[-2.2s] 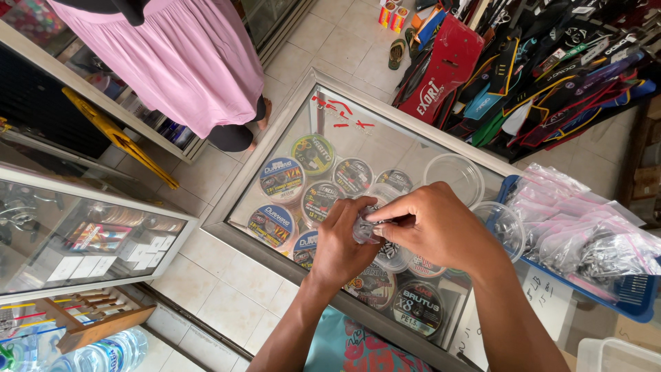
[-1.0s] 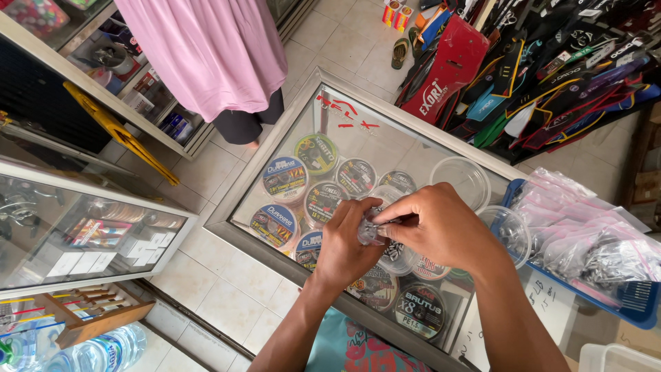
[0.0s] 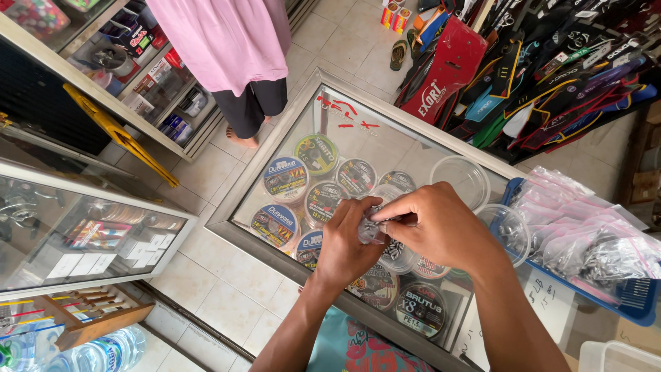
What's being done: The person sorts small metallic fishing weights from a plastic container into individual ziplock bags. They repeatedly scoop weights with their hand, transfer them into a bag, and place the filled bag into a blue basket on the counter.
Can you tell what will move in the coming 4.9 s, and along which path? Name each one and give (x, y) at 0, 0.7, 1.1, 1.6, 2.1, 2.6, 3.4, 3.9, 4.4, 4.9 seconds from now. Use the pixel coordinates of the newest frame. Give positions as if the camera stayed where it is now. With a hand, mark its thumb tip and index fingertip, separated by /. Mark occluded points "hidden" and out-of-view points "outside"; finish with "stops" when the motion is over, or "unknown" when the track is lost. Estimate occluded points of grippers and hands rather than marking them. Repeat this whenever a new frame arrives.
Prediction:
left hand: (385, 225)/(378, 202) (385, 224)/(380, 201) (386, 223)/(379, 200) (386, 225)/(379, 201) (385, 227)/(379, 202) (385, 224)/(378, 204) (384, 225)/(377, 206) (385, 223)/(377, 211) (387, 225)/(375, 214) (382, 224)/(372, 221)
right hand: (393, 228)/(370, 220) (393, 223)/(374, 215) (395, 220)/(376, 212) (390, 222)/(367, 219) (390, 218)/(369, 219) (392, 223)/(372, 212) (392, 219)/(375, 215) (388, 218)/(373, 216) (392, 219)/(372, 221) (384, 217)/(360, 211)

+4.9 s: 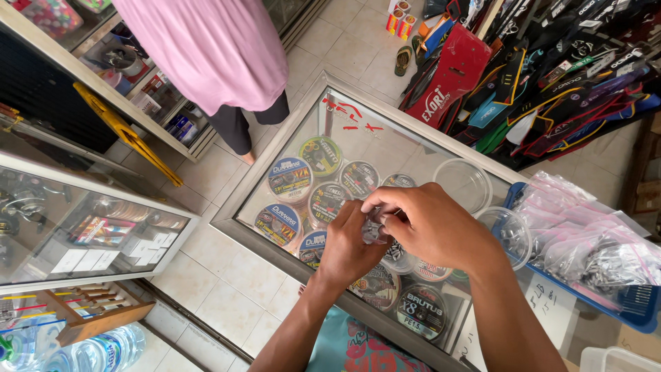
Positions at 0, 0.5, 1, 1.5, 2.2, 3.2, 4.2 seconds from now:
small clear ziplock bag: (375, 228) (376, 229) (376, 224) (377, 222) (370, 213) (338, 222) (366, 232)
handful of small metal fishing weights: hidden hidden hidden hidden hidden (380, 234) (423, 231)
left hand: (385, 225)/(376, 222) (385, 224)/(377, 220) (387, 222)/(381, 213) (386, 226)/(387, 201) (358, 231)/(362, 216) (347, 251)/(329, 198) (382, 256)/(364, 220)
right hand: (388, 217)/(364, 211) (391, 216)/(365, 207) (389, 209)/(370, 199) (377, 234)/(375, 219) (390, 243)/(380, 241) (388, 243)/(380, 235) (422, 244)/(405, 235)

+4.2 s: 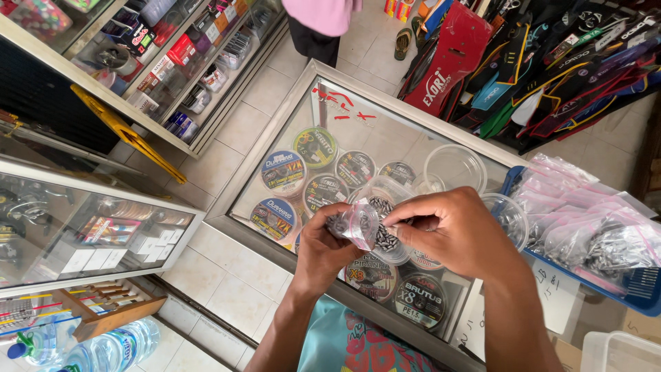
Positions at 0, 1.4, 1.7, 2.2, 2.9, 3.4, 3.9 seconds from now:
small clear ziplock bag: (354, 223) (369, 227) (368, 222) (369, 222) (337, 206) (347, 193) (404, 220)
handful of small metal fishing weights: (407, 220) (404, 215) (403, 209) (405, 213) (417, 211) hidden hidden
left hand: (371, 247)/(352, 210) (387, 251)/(369, 215) (387, 242)/(367, 208) (387, 243)/(367, 209) (319, 226)/(341, 193) (330, 217)/(297, 186) (389, 229)/(395, 224)
right hand: (407, 233)/(389, 225) (396, 228)/(380, 219) (394, 220)/(379, 211) (400, 223)/(380, 214) (404, 216)/(389, 209) (385, 213)/(373, 202) (445, 223)/(442, 215)

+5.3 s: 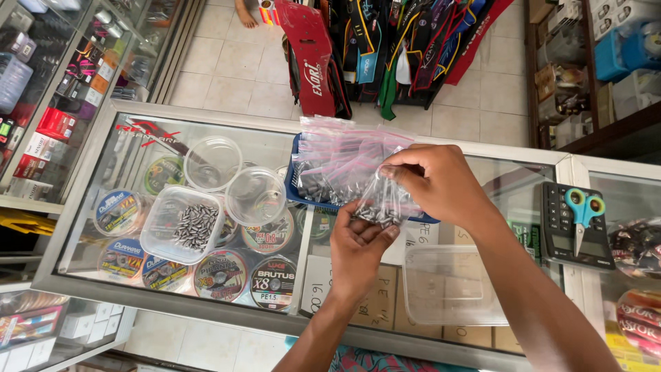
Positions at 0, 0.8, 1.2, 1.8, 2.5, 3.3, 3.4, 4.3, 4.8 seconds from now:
small clear ziplock bag: (385, 196) (389, 175) (399, 165) (394, 162) (390, 160) hidden hidden hidden hidden
small clear ziplock bag: hidden hidden hidden (411, 198) (416, 198) (199, 262) (188, 271) (102, 274) (91, 261)
left hand: (394, 228)/(369, 201) (402, 206)/(411, 204) (396, 184)/(412, 184) (399, 180)/(406, 184) (392, 182)/(406, 179) (193, 284)/(194, 272) (170, 283)/(171, 271) (96, 288)/(90, 292) (104, 277)/(61, 226)
right hand: (388, 173)/(381, 174) (389, 157)/(386, 166) (425, 201)/(426, 203) (420, 204)/(415, 203) (445, 198)/(435, 195) (229, 270)/(242, 246) (201, 276)/(209, 250) (117, 260)/(107, 258) (106, 262)/(91, 270)

